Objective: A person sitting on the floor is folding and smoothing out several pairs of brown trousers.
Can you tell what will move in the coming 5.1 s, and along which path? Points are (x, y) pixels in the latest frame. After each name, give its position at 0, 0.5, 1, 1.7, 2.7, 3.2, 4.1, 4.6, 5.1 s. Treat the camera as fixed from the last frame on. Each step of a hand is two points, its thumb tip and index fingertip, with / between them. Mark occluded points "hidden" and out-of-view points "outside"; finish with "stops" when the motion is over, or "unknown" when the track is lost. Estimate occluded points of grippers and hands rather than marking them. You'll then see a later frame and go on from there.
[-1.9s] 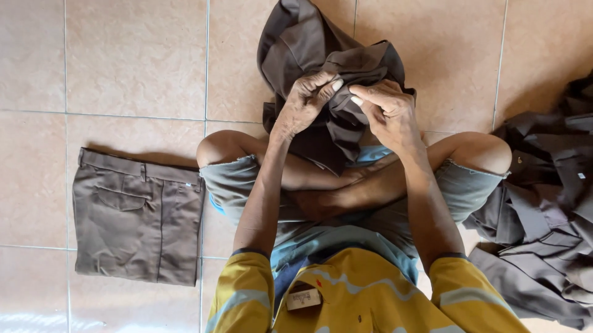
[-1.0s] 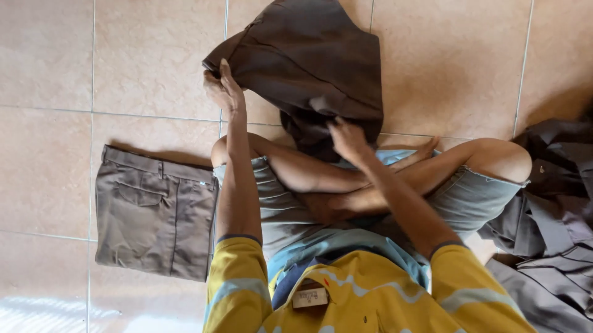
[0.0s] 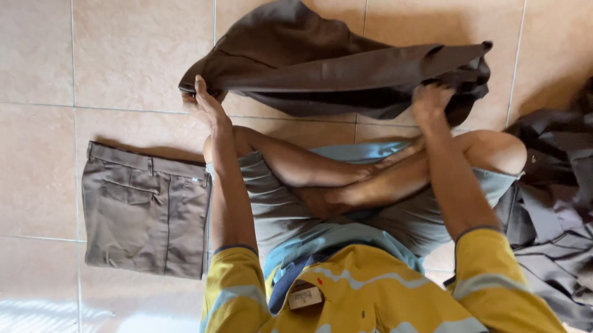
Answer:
dark brown trousers: (329, 67) (328, 68) (331, 64) (338, 67) (297, 62) (285, 54) (327, 30) (317, 57) (300, 65)
left hand: (194, 72)/(190, 82) (194, 79)/(191, 89) (194, 81)/(188, 92) (197, 87)/(193, 91) (219, 29)/(229, 13) (185, 17)/outside (200, 76)/(203, 61) (267, 101)/(258, 77) (250, 107)/(236, 84)
right hand: (414, 90)/(413, 94) (396, 113)/(397, 101) (348, 117)/(352, 111) (387, 93)/(373, 87) (363, 78)/(390, 81) (378, 77)/(393, 86) (405, 79)/(405, 78) (377, 113)/(380, 101) (413, 101)/(421, 88)

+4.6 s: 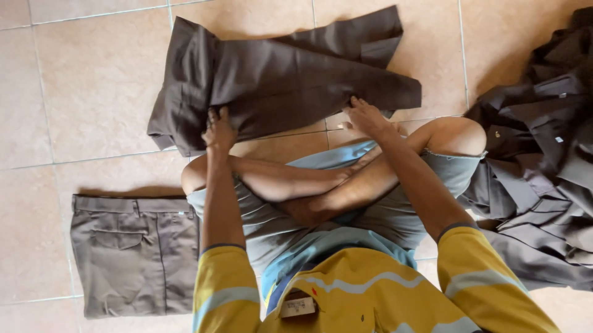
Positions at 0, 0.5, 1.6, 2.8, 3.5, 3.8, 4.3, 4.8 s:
dark brown trousers: (278, 81) (265, 91) (255, 95) (255, 95) (260, 96) (258, 96) (254, 99) (259, 83)
left hand: (240, 130)/(228, 109) (226, 138)/(208, 119) (313, 92)/(311, 92) (343, 103)/(338, 94) (294, 132)/(294, 129) (295, 133)/(295, 131) (238, 92)/(240, 88) (250, 109)/(249, 102)
right hand: (345, 122)/(346, 111) (378, 104)/(383, 92) (339, 108)/(343, 108) (420, 64)/(378, 72) (374, 89)/(394, 72) (325, 97)/(310, 89) (357, 91)/(354, 89) (387, 49)/(375, 37)

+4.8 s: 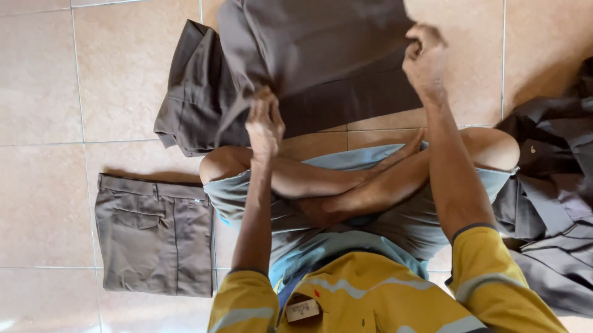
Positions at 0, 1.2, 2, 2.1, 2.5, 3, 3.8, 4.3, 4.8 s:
dark brown trousers: (283, 74) (284, 85) (281, 90) (281, 90) (288, 86) (288, 88) (285, 89) (266, 88) (294, 87)
left hand: (271, 100)/(271, 93) (272, 123)/(267, 112) (288, 125)/(264, 103) (290, 125)/(266, 103) (293, 125)/(267, 103) (293, 124)/(266, 103) (293, 125)/(265, 101) (294, 126)/(266, 102) (297, 119)/(289, 109)
right hand: (420, 46)/(409, 33) (407, 88)/(417, 87) (418, 93)/(424, 86) (405, 92)/(423, 69) (339, 117)/(333, 94) (422, 86)/(431, 76) (421, 83)/(421, 85) (380, 74)/(389, 75) (437, 76)/(454, 68)

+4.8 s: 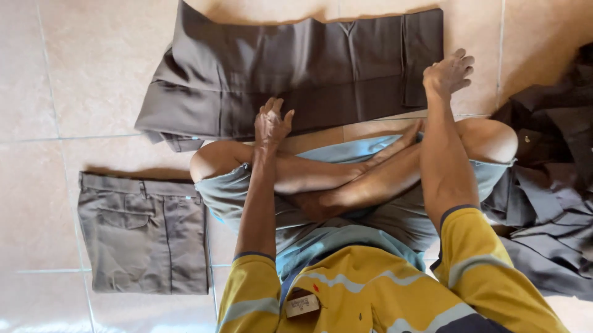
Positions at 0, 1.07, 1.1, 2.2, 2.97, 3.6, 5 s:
dark brown trousers: (287, 76) (254, 83) (253, 83) (304, 74) (298, 75) (277, 74) (289, 77)
left hand: (291, 110)/(282, 100) (275, 106)/(268, 105) (275, 106)/(268, 104) (295, 116)/(291, 108) (330, 115)/(321, 89) (294, 108)/(284, 91) (227, 114)/(226, 137)
right hand: (434, 63)/(451, 55) (350, 71)/(354, 61) (355, 71)/(364, 61) (354, 90)/(358, 79) (359, 86)/(366, 67) (396, 58)/(402, 56) (337, 96)/(352, 69)

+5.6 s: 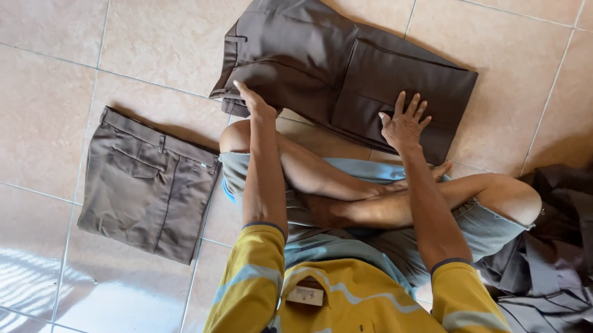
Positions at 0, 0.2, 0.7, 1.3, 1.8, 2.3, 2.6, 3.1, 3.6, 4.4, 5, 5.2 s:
dark brown trousers: (343, 77) (343, 76) (342, 74) (341, 81) (345, 82) (346, 79) (377, 88) (326, 73) (332, 76) (361, 78) (361, 76) (366, 68)
left hand: (234, 80)/(247, 94) (243, 66)/(245, 83) (241, 80)/(232, 96) (341, 99)/(326, 91) (350, 110)/(339, 85) (348, 114)/(352, 98) (378, 124)/(376, 113) (353, 129)/(358, 131) (357, 132)/(356, 123) (303, 86)/(296, 83) (318, 87)/(304, 78) (332, 53)/(321, 46)
right hand: (383, 113)/(404, 93) (382, 114)/(404, 93) (381, 113)/(404, 93) (451, 108)/(473, 110) (462, 117)/(466, 121) (460, 107)/(470, 111) (527, 78)/(535, 91) (336, 58)/(334, 61) (381, 102)/(390, 103) (412, 111)/(418, 114) (407, 112)/(410, 90) (404, 104)/(415, 93)

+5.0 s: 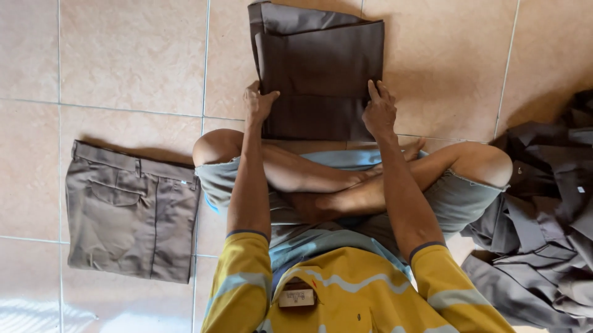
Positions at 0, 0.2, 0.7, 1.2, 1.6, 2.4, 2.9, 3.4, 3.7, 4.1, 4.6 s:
dark brown trousers: (320, 74) (318, 68) (313, 39) (329, 65) (339, 68) (347, 66) (350, 77) (348, 67) (349, 71) (350, 76) (312, 69)
left hand: (279, 92)/(265, 85) (282, 58)/(269, 53) (353, 57)/(362, 53) (295, 108)/(276, 100) (325, 130)/(322, 129) (304, 134)/(304, 129) (313, 130)/(308, 128) (273, 77)/(270, 84) (270, 78)/(272, 85) (316, 118)/(298, 115) (255, 91)/(243, 84)
right hand: (371, 102)/(370, 80) (366, 95)/(376, 82) (387, 95)/(361, 95) (344, 106)/(357, 109) (373, 99)/(388, 101) (397, 83)/(416, 61) (360, 121)/(372, 94) (336, 152)/(325, 135) (338, 152)/(326, 137) (328, 142)/(325, 135) (334, 127)/(334, 128)

